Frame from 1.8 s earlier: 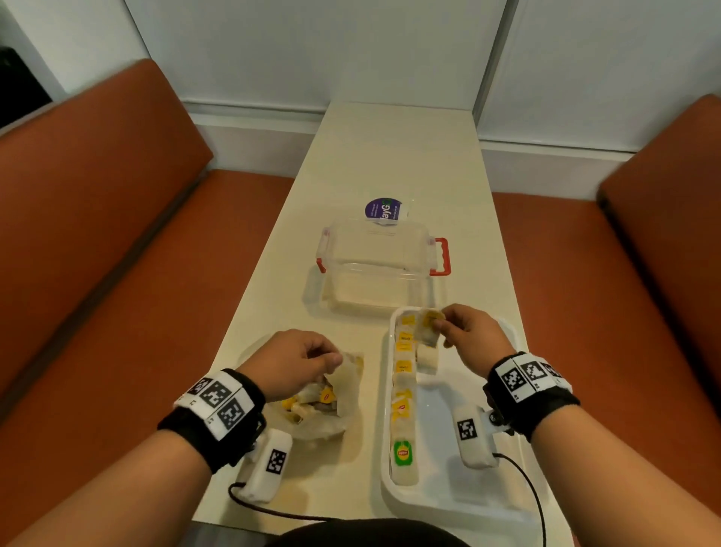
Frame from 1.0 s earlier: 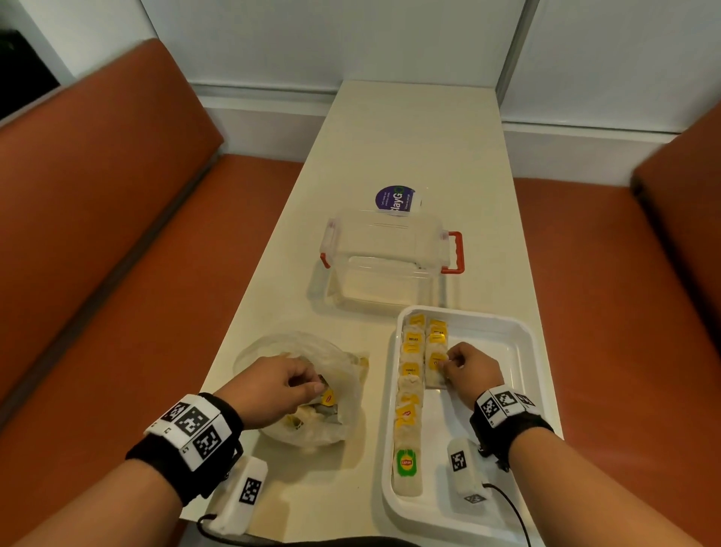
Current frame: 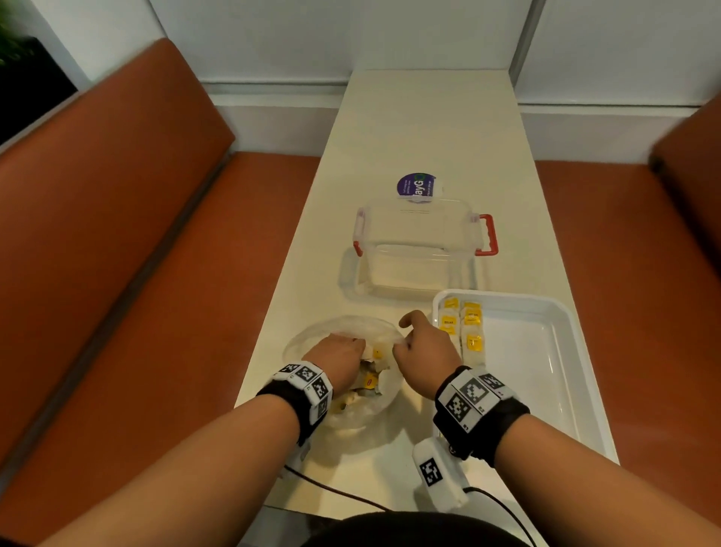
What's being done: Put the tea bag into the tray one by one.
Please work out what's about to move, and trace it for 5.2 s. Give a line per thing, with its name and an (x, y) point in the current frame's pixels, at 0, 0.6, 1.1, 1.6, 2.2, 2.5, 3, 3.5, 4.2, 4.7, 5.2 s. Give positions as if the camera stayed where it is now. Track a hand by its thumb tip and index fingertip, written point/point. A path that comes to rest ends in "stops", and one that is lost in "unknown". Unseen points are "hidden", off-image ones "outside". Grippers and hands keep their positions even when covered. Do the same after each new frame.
bunch of tea bags: hidden hidden (349, 361) (338, 353) (325, 361) (311, 335) (313, 297) (309, 343) (329, 366) (302, 324) (347, 308)
tea bag with yellow tag: hidden hidden hidden hidden hidden hidden hidden (365, 334) (355, 314) (376, 283) (414, 270)
left hand: (353, 357)/(352, 355) (363, 354)/(358, 357) (341, 362)/(352, 362) (339, 361)/(354, 347) (339, 318)/(346, 324) (310, 287)/(331, 296) (303, 242)/(338, 262) (301, 302)/(322, 311) (338, 312)/(361, 325) (335, 326)/(320, 312) (382, 312)/(368, 302)
right hand: (398, 340)/(399, 322) (397, 341)/(397, 322) (396, 338)/(397, 322) (364, 353)/(355, 335) (349, 333)/(349, 323) (359, 358)/(343, 338) (337, 367)/(329, 331) (353, 334)/(350, 338) (340, 304)/(337, 311) (361, 274)/(356, 281) (408, 245)/(387, 268)

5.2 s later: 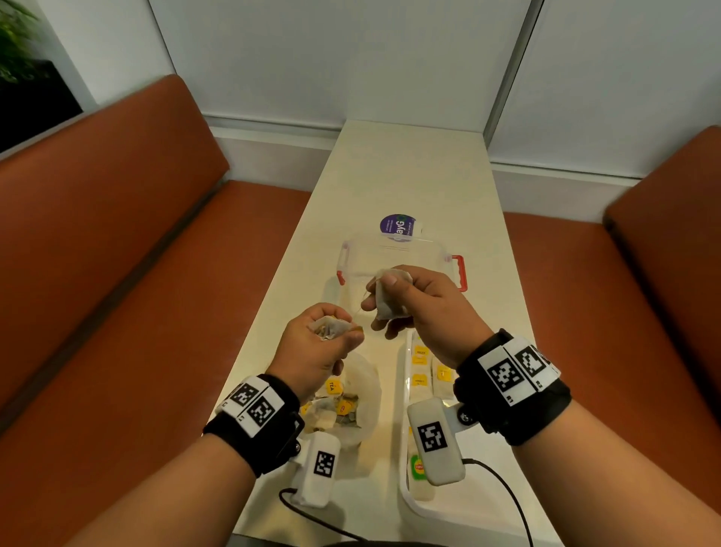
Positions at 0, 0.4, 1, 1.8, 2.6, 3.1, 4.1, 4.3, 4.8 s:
bunch of tea bags: (329, 328) (348, 307) (354, 305) (388, 311) (337, 329) (330, 331) (334, 353) (332, 349) (331, 355)
tea bag with yellow tag: (391, 295) (383, 317) (402, 311) (435, 318) (444, 391) (440, 386) hidden hidden hidden
plain white tea bag: hidden hidden hidden hidden hidden hidden (345, 364) (344, 362) (345, 387)
left hand: (361, 334)/(349, 324) (386, 322)/(370, 307) (393, 319)/(376, 307) (425, 321)/(411, 316) (368, 342)/(358, 334) (361, 340)/(349, 336) (319, 306)/(340, 322) (319, 308)/(340, 324) (332, 319)/(339, 340)
right hand: (387, 273)/(367, 292) (390, 302)/(368, 319) (405, 301)/(380, 300) (433, 320)/(423, 313) (448, 386)/(447, 385) (445, 380)/(449, 382) (352, 376)/(345, 358) (356, 367)/(355, 361) (371, 352)/(378, 355)

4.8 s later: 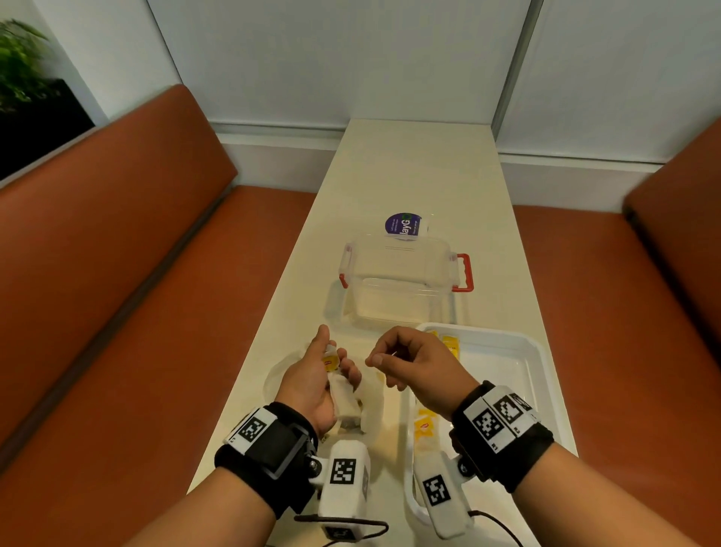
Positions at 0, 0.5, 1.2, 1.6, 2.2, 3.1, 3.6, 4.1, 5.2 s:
bunch of tea bags: (331, 361) (339, 355) (327, 349) (321, 360) (328, 323) (373, 310) (380, 317) (362, 334) (340, 339)
plain white tea bag: (342, 395) (351, 383) (361, 368) (383, 348) (391, 319) (409, 325) (418, 320) (456, 375) (449, 398)
left hand: (332, 325)/(339, 346) (322, 316)/(345, 330) (312, 310)/(330, 324) (319, 326)/(325, 337) (368, 324)/(359, 321) (413, 309)/(405, 319) (408, 319)/(400, 332) (391, 336)/(391, 335) (373, 345)/(366, 349)
right hand: (369, 359)/(376, 361) (352, 368)/(352, 366) (357, 357)/(364, 363) (370, 337)/(375, 340) (394, 314)/(394, 314) (416, 315)/(414, 312) (420, 318)/(420, 308) (462, 373)/(463, 375) (452, 391)/(463, 391)

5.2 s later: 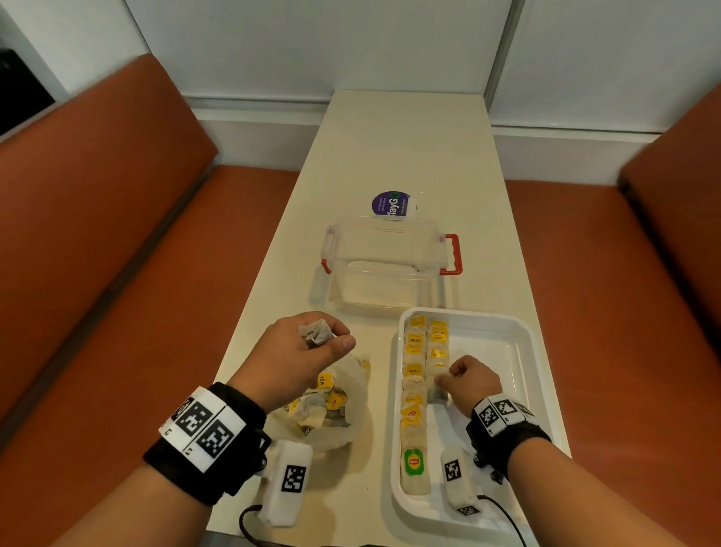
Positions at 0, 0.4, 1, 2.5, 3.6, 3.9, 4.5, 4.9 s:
bunch of tea bags: (317, 333) (311, 365) (331, 370) (361, 346) (324, 367) (324, 368) (317, 370) (320, 364)
plain white tea bag: (437, 385) hidden hidden hidden (438, 370) stops
tea bag with yellow tag: hidden hidden (335, 366) (390, 336) (437, 394) (437, 395) hidden hidden
left hand: (352, 338)/(345, 342) (299, 321)/(330, 341) (320, 329)/(354, 345) (399, 346)/(405, 344) (357, 368)/(354, 362) (355, 368)/(352, 366) (301, 327)/(333, 343) (304, 327)/(339, 336)
right hand: (440, 377)/(451, 376) (380, 352)/(379, 349) (345, 363)/(341, 358) (397, 328)/(390, 325) (442, 385)/(444, 385) (439, 383)/(448, 385) (333, 377)/(331, 370) (326, 390)/(322, 378)

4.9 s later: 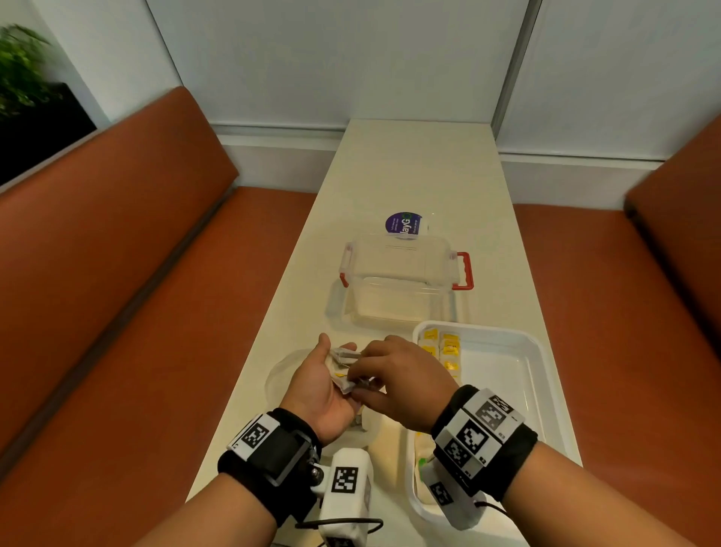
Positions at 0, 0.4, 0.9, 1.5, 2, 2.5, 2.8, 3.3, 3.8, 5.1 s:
tea bag with yellow tag: (348, 383) (357, 373) (388, 337) (397, 334) (400, 337) (405, 340) (409, 344) (452, 413) (449, 409) hidden
tea bag with yellow tag: (342, 356) (325, 356) (340, 351) (361, 343) (360, 337) (365, 342) (369, 344) (351, 355) (342, 359) (382, 376)
left hand: (326, 333)/(359, 342) (314, 328)/(340, 341) (372, 325)/(375, 346) (398, 336)/(400, 324) (389, 328)/(393, 328) (395, 336)/(400, 335) (398, 338)/(404, 335) (379, 351)/(381, 352) (370, 353)/(371, 356) (392, 369)/(386, 375)
right hand: (348, 391)/(344, 380) (364, 377)/(362, 373) (394, 342)/(396, 342) (408, 324)/(406, 325) (408, 333)/(403, 328) (409, 333)/(407, 326) (416, 338)/(411, 338) (453, 408)/(458, 411) (457, 405)/(457, 405) (386, 374)/(388, 374)

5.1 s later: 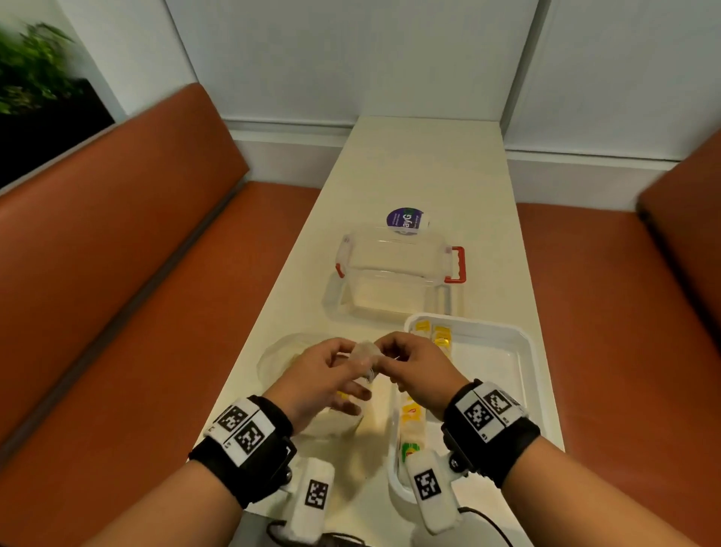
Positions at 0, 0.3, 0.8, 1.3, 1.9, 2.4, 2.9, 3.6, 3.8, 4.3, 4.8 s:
tea bag with yellow tag: (365, 359) (361, 359) (356, 341) (363, 345) (443, 410) (436, 412) hidden hidden hidden hidden hidden
left hand: (372, 351)/(369, 358) (359, 344)/(356, 354) (350, 340)/(348, 341) (359, 334)/(368, 340) (355, 376)/(351, 376) (338, 379)/(334, 380) (308, 393)/(314, 390) (329, 424)/(322, 393) (316, 399)/(316, 380) (315, 403)/(313, 387) (311, 403)/(325, 391)
right hand: (369, 357)/(371, 358) (359, 357)/(361, 351) (361, 338)/(361, 342) (374, 341)/(374, 329) (448, 407)/(451, 407) (442, 410)/(445, 409) (399, 368)/(413, 370) (327, 403)/(356, 380) (348, 403)/(355, 379) (353, 398)/(359, 376) (353, 392)/(358, 370)

